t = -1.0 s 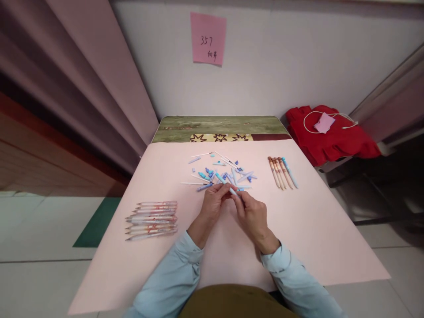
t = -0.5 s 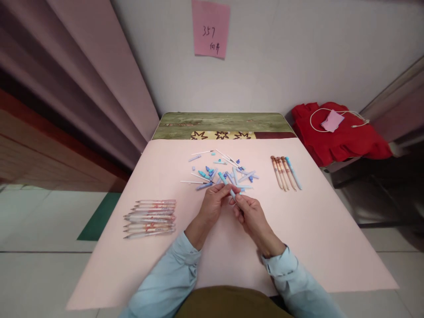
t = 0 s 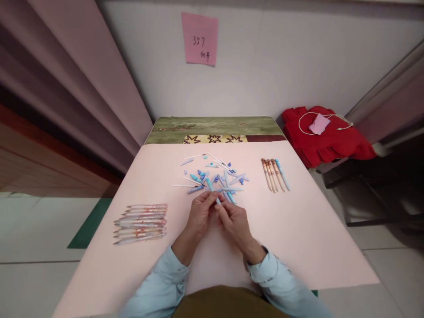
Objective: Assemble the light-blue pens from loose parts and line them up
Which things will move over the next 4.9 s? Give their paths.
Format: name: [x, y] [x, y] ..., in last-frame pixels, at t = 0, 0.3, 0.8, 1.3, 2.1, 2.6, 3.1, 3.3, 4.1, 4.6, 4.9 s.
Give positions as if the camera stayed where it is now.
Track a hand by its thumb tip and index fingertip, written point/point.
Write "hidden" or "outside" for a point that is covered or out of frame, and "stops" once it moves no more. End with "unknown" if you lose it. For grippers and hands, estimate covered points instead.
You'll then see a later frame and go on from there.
light-blue pen: [216, 198] [210, 203] [191, 203] [197, 206] [196, 206] [189, 202] [200, 199] [208, 194] [221, 182] [223, 183] [223, 185]
small turquoise pen topper: [202, 176] [202, 176] [202, 176] [202, 176] [202, 176] [209, 175] [217, 174] [224, 179] [230, 163] [231, 163] [231, 166]
left hand: [218, 193]/[220, 197] [214, 199]/[216, 205] [196, 195]/[199, 195] [199, 197]/[204, 198] [201, 198]/[203, 194] [193, 195]/[196, 191] [203, 195]/[206, 194] [211, 193]/[213, 192] [224, 183]/[224, 175] [225, 186]/[226, 175] [226, 187]/[228, 180]
right hand: [217, 205]/[218, 218] [211, 210]/[210, 227] [250, 198]/[248, 200] [234, 195]/[233, 196] [216, 178]/[214, 178] [207, 174]/[209, 176] [219, 171]/[216, 175] [224, 176]/[224, 177] [232, 164]/[231, 163] [232, 164]/[232, 164] [233, 168]/[232, 165]

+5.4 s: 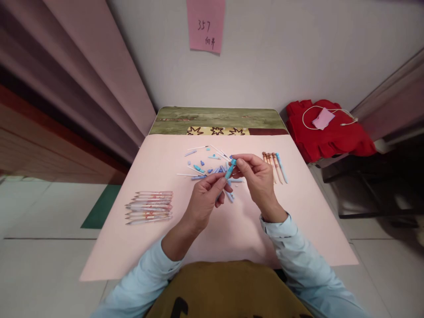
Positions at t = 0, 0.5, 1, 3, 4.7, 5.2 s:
light-blue pen: [227, 177] [229, 179] [236, 177] [286, 168] stops
small turquoise pen topper: [234, 163] [235, 162] [239, 163] [282, 156] stops
left hand: [227, 178]/[230, 177] [230, 182]/[231, 180] [238, 188]/[233, 176] [215, 207]/[216, 200] unknown
right hand: [238, 161]/[234, 158] [240, 162]/[237, 155] [235, 184]/[237, 184] [281, 161]/[283, 165] [241, 189]/[239, 190] [231, 193]/[234, 190]

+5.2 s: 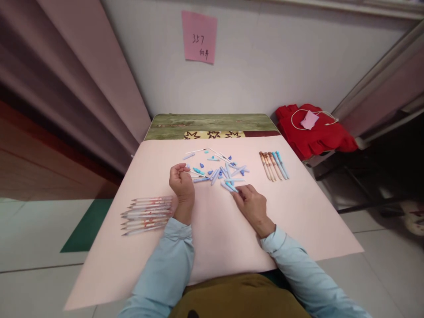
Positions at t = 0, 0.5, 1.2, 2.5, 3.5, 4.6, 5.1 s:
light-blue upper pen barrel with turquoise end: [231, 185] [239, 180] [241, 183] [227, 179] [234, 173] [229, 174] [226, 178]
right hand: [234, 193]/[236, 190] [247, 184]/[247, 184] [240, 184]/[240, 185] [223, 188]/[226, 170] [232, 178]/[237, 163] [229, 180]/[232, 168] [230, 178]/[229, 181]

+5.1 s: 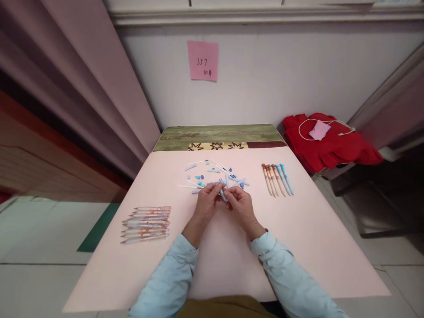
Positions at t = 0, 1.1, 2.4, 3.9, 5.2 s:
light-blue upper pen barrel with turquoise end: [222, 192] [190, 176] [219, 201] [184, 182] [199, 179]
light-blue tapered pen barrel: [213, 171] [213, 171] [213, 171] [219, 207] [221, 200]
left hand: [222, 185]/[224, 186] [189, 176]/[189, 170] [218, 205]/[223, 202] [182, 179]/[185, 179] [201, 179]/[202, 178]
right hand: [225, 192]/[225, 195] [253, 178]/[250, 180] [220, 172]/[220, 171] [227, 210]/[227, 208] [231, 187]/[231, 190]

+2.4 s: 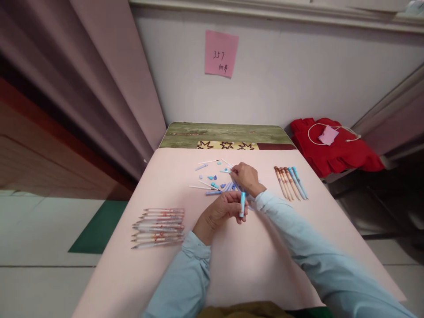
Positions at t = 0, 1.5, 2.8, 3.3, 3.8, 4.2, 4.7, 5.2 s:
light-blue upper pen barrel with turquoise end: [242, 204] [202, 182] [217, 179] [225, 181] [228, 182] [206, 176] [195, 176] [190, 177]
light-blue tapered pen barrel: [227, 171] [237, 208] [240, 202] [240, 202] [240, 202] [240, 202] [240, 202] hidden
light-blue tapered pen barrel: hidden hidden [251, 183] [252, 192] [247, 194] [230, 212] [242, 186] [247, 185]
left hand: [243, 208]/[246, 205] [200, 178]/[204, 179] [219, 179]/[219, 178] [230, 185]/[227, 178] [232, 186]/[230, 180] [208, 177]/[204, 166] [196, 177]/[194, 170] [190, 177]/[189, 169]
right hand: [234, 172]/[232, 171] [244, 213]/[243, 210] [250, 189]/[249, 192] [255, 198]/[253, 198] [251, 201]/[251, 200] [240, 214]/[236, 212] [239, 192]/[239, 192] [209, 183]/[211, 182]

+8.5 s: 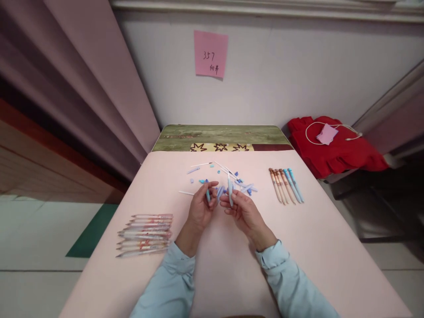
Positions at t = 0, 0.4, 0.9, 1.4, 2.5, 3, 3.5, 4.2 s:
light-blue upper pen barrel with turquoise end: [208, 195] [210, 190] [204, 187] [203, 187] [196, 189] [200, 209] [208, 216] [204, 208]
light-blue tapered pen barrel: [231, 193] [231, 196] [217, 213] [213, 218] [220, 220] [226, 224] stops
white pen refill: [229, 178] [229, 180] [212, 197] [209, 207] [215, 211] stops
left hand: [209, 184]/[217, 184] [209, 185]/[215, 184] [203, 184]/[207, 180] [200, 182]/[206, 181] [194, 185]/[196, 184] [200, 206]/[200, 204] [208, 211]/[212, 208] [202, 207]/[204, 204]
right hand: [231, 194]/[229, 194] [232, 195]/[229, 195] [218, 217]/[219, 217] [213, 225]/[215, 223] [226, 225]/[230, 226] [254, 192]/[252, 194] [252, 191]/[248, 185] [241, 204]/[239, 207]

